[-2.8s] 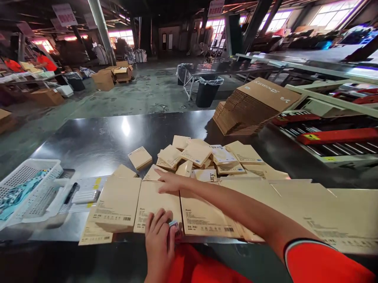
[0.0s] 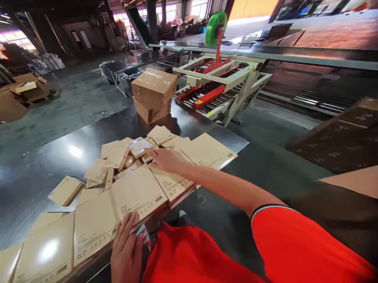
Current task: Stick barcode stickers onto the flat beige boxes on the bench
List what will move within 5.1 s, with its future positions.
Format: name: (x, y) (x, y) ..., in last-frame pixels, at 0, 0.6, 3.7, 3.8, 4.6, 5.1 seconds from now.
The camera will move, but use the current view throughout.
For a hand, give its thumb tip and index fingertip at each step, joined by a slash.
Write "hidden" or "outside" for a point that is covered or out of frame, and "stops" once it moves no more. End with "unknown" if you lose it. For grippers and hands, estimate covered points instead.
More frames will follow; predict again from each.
strip of barcode stickers: (143, 234) (179, 215) (210, 207) (229, 194) (233, 185) (230, 186)
left hand: (138, 236)/(143, 228) (174, 217)/(177, 220) (214, 203)/(213, 207) (224, 194)/(220, 200) (232, 181)/(232, 188) (227, 186)/(229, 188)
right hand: (149, 165)/(144, 149) (214, 178)/(203, 150) (237, 147)/(240, 151) (239, 149)/(241, 154) (235, 156)/(240, 159) (230, 161)/(235, 157)

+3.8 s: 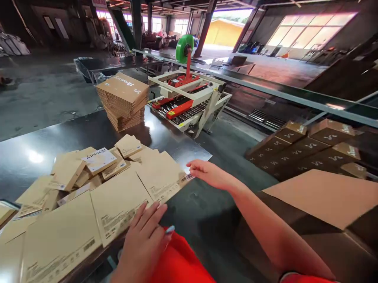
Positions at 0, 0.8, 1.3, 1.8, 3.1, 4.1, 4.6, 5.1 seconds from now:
strip of barcode stickers: (169, 230) (178, 214) (177, 215) (162, 219) (141, 238) (86, 278) outside outside
left hand: (164, 231)/(160, 238) (177, 211)/(178, 217) (174, 214)/(176, 217) (160, 222)/(166, 228) (140, 236)/(142, 243) outside/(91, 276) outside outside
right hand: (189, 172)/(191, 176) (187, 177)/(190, 182) (183, 182)/(188, 179) (179, 204)/(173, 193) (148, 200)/(151, 205) (92, 276)/(90, 266) outside (95, 235)/(96, 244)

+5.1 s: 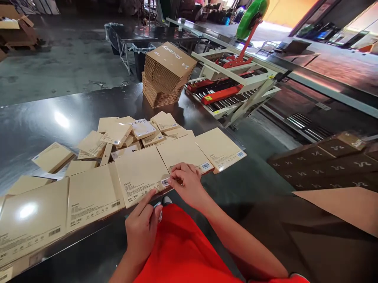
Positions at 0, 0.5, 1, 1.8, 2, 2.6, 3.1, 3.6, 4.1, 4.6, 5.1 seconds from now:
strip of barcode stickers: (158, 211) (157, 210) (144, 218) (139, 217) (150, 204) (135, 177) (157, 183) (152, 197) (196, 185) (226, 183) (225, 183)
flat beige box: (220, 149) (220, 149) (220, 149) (217, 148) (215, 150) (187, 129) (178, 134) stops
flat beige box: (184, 157) (184, 157) (184, 157) (184, 157) (183, 160) (162, 136) (158, 141) stops
flat beige box: (142, 174) (142, 174) (142, 174) (143, 174) (141, 174) (128, 144) (127, 148) stops
left hand: (158, 206)/(159, 217) (157, 207)/(158, 217) (140, 213)/(147, 220) (132, 215)/(136, 218) (145, 201)/(147, 204) (135, 160)/(134, 164) (156, 185)/(156, 187) (153, 198)/(155, 200) (194, 186)/(192, 194) (227, 180)/(223, 188) (225, 180)/(223, 187)
right hand: (170, 178)/(173, 184) (167, 180)/(172, 185) (162, 188)/(161, 186) (217, 167)/(228, 146) (220, 167)/(222, 145) (196, 137)/(195, 124) (166, 182)/(161, 174) (157, 196)/(157, 194) (204, 181)/(202, 184) (243, 154)/(243, 158) (239, 155)/(241, 160)

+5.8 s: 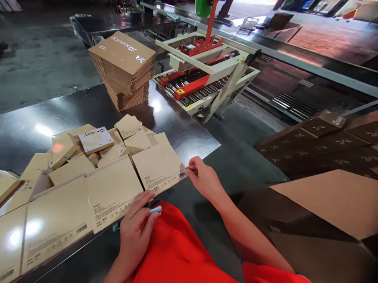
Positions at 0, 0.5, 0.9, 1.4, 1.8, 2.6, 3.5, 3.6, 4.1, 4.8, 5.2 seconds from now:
strip of barcode stickers: (155, 211) (114, 230) (109, 236) (118, 229) (117, 229) (65, 262) (57, 263) (56, 265) (58, 265) outside outside
left hand: (152, 211)/(157, 215) (114, 233)/(116, 226) (107, 234)/(110, 249) (115, 228)/(116, 238) (115, 228)/(116, 236) (64, 266)/(70, 247) (53, 259)/(56, 273) (53, 259)/(55, 273) (55, 259)/(56, 273) outside outside
right hand: (186, 170)/(189, 168) (115, 229)/(118, 223) (116, 220)/(118, 226) (141, 195)/(143, 200) (141, 195)/(144, 200) (66, 262)/(65, 254) (86, 222)/(87, 229) (86, 223)/(87, 230) (84, 220)/(94, 224) outside outside

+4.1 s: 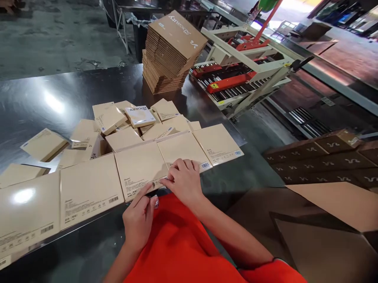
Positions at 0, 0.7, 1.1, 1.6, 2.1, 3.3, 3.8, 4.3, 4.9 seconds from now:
strip of barcode stickers: (156, 203) (121, 228) (111, 240) (104, 229) (103, 229) (22, 271) (10, 268) (19, 259) (23, 256)
left hand: (154, 197)/(154, 208) (120, 230)/(124, 222) (104, 233)/(110, 240) (101, 222)/(105, 230) (101, 221)/(103, 234) (23, 270)/(29, 276) (13, 260)/(14, 273) (19, 254)/(19, 269) (23, 253)/(23, 266)
right hand: (162, 177)/(173, 180) (125, 227)/(125, 221) (112, 221)/(115, 226) (117, 194)/(119, 200) (115, 194)/(125, 194) (25, 270)/(27, 277) (53, 221)/(53, 228) (59, 216)/(61, 223) (59, 215)/(67, 217)

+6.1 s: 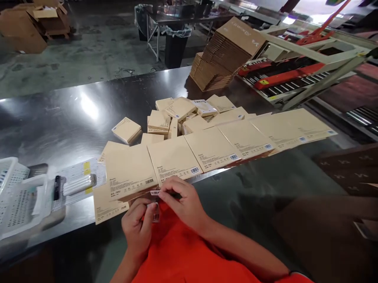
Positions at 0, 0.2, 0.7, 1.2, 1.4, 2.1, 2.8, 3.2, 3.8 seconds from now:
strip of barcode stickers: (155, 214) (143, 206) (140, 203) (140, 204) (140, 203) (142, 177) (154, 192) (163, 192) (269, 169)
flat beige box: (173, 160) (173, 160) (173, 160) (173, 160) (168, 160) (200, 126) (196, 122) stops
flat beige box: (130, 169) (130, 169) (130, 169) (130, 169) (127, 171) (124, 143) (122, 149) stops
flat beige box: (211, 149) (211, 149) (211, 149) (211, 149) (211, 149) (247, 134) (245, 132) (245, 132) (248, 134)
left hand: (151, 204)/(154, 214) (142, 199)/(146, 208) (140, 197)/(143, 204) (140, 197)/(142, 205) (142, 200)/(142, 207) (151, 159)/(147, 168) (152, 183)/(155, 192) (163, 184)/(162, 190) (269, 162)/(265, 173)
right hand: (160, 188)/(162, 194) (155, 178)/(158, 184) (152, 177)/(154, 184) (150, 175)/(156, 176) (166, 181)/(166, 168) (185, 141)/(182, 132) (194, 125)/(191, 127) (222, 143)/(220, 128) (301, 143)/(301, 131)

